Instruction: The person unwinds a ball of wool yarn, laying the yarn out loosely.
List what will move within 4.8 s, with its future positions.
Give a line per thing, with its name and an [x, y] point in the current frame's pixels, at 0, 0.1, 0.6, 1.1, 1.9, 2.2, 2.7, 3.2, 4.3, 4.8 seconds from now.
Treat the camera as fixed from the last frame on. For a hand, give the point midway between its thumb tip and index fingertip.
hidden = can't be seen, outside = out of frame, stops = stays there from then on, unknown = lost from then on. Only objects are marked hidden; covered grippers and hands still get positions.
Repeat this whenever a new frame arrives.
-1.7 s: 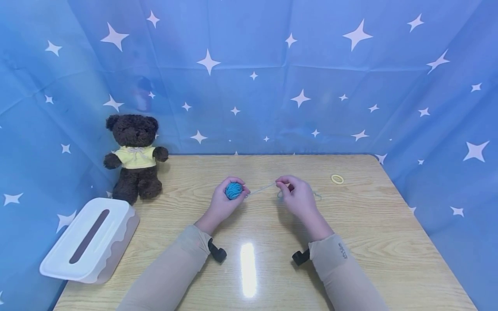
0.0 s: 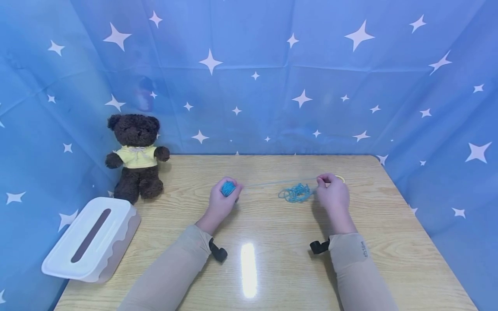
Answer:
right hand: [325, 179] [327, 180] [316, 181] [289, 190] [256, 197] [272, 187] [296, 175] [315, 175] [275, 186] [257, 197]

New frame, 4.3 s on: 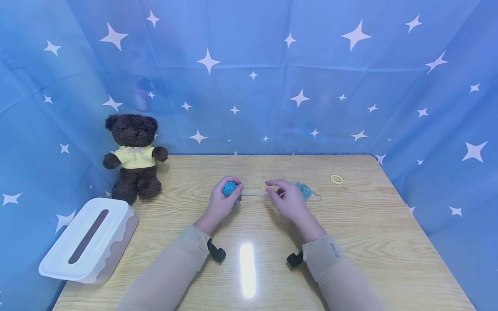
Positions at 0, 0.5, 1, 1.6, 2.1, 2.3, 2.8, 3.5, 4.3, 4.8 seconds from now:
right hand: [273, 186] [255, 197] [275, 186] [297, 179] [315, 177] [321, 177] [316, 182] [257, 192] [276, 183] [292, 176]

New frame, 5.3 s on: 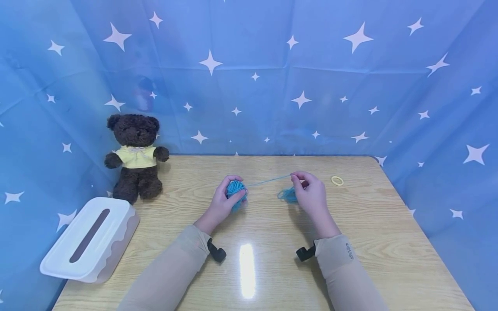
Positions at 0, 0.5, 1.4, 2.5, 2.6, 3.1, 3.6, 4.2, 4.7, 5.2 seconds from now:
right hand: [298, 176] [304, 177] [321, 178] [260, 192] [257, 195] [266, 192] [278, 186] [303, 178] [320, 179] [317, 184]

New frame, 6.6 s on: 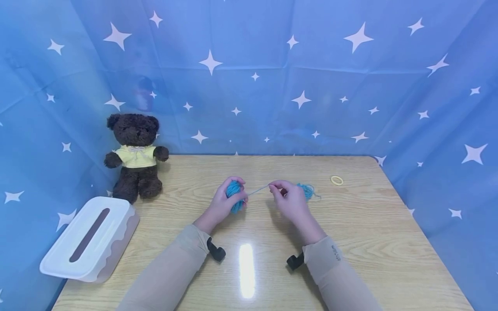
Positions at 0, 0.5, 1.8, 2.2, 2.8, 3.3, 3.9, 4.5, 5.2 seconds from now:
left hand: [251, 188] [248, 185] [249, 186] [251, 188] [250, 189] [249, 187] [245, 183] [242, 181] [247, 183]
right hand: [276, 187] [296, 179] [275, 185] [254, 194] [283, 189] [308, 189] [319, 195] [324, 198] [311, 192]

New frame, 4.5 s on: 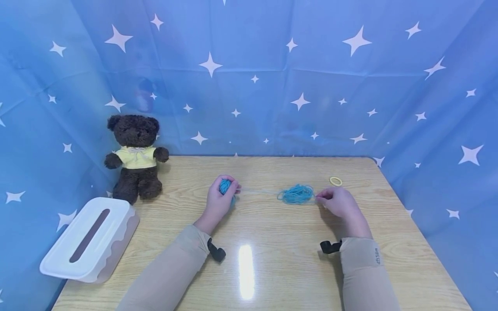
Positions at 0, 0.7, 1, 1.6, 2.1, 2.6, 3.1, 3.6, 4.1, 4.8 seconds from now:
ball of turquoise wool yarn: [226, 188] [230, 191] [232, 191] [235, 193] [234, 192] [234, 193] [231, 192] [228, 190] [231, 193] [233, 194]
left hand: [242, 182] [247, 184] [249, 186] [252, 188] [249, 187] [251, 190] [249, 188] [245, 185] [248, 188] [250, 188]
right hand: [323, 199] [310, 193] [275, 190] [262, 197] [286, 196] [311, 194] [324, 198] [326, 203] [299, 189] [254, 200]

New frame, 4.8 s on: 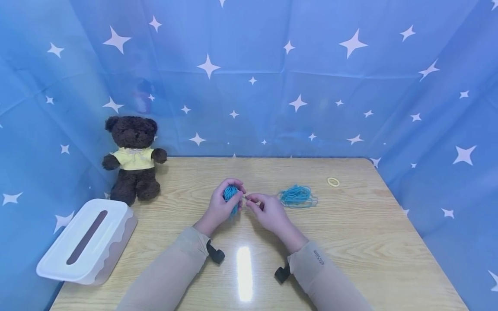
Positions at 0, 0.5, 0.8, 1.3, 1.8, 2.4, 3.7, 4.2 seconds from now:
right hand: [253, 201] [282, 193] [298, 188] [319, 191] [328, 199] [317, 194] [286, 192] [309, 195]

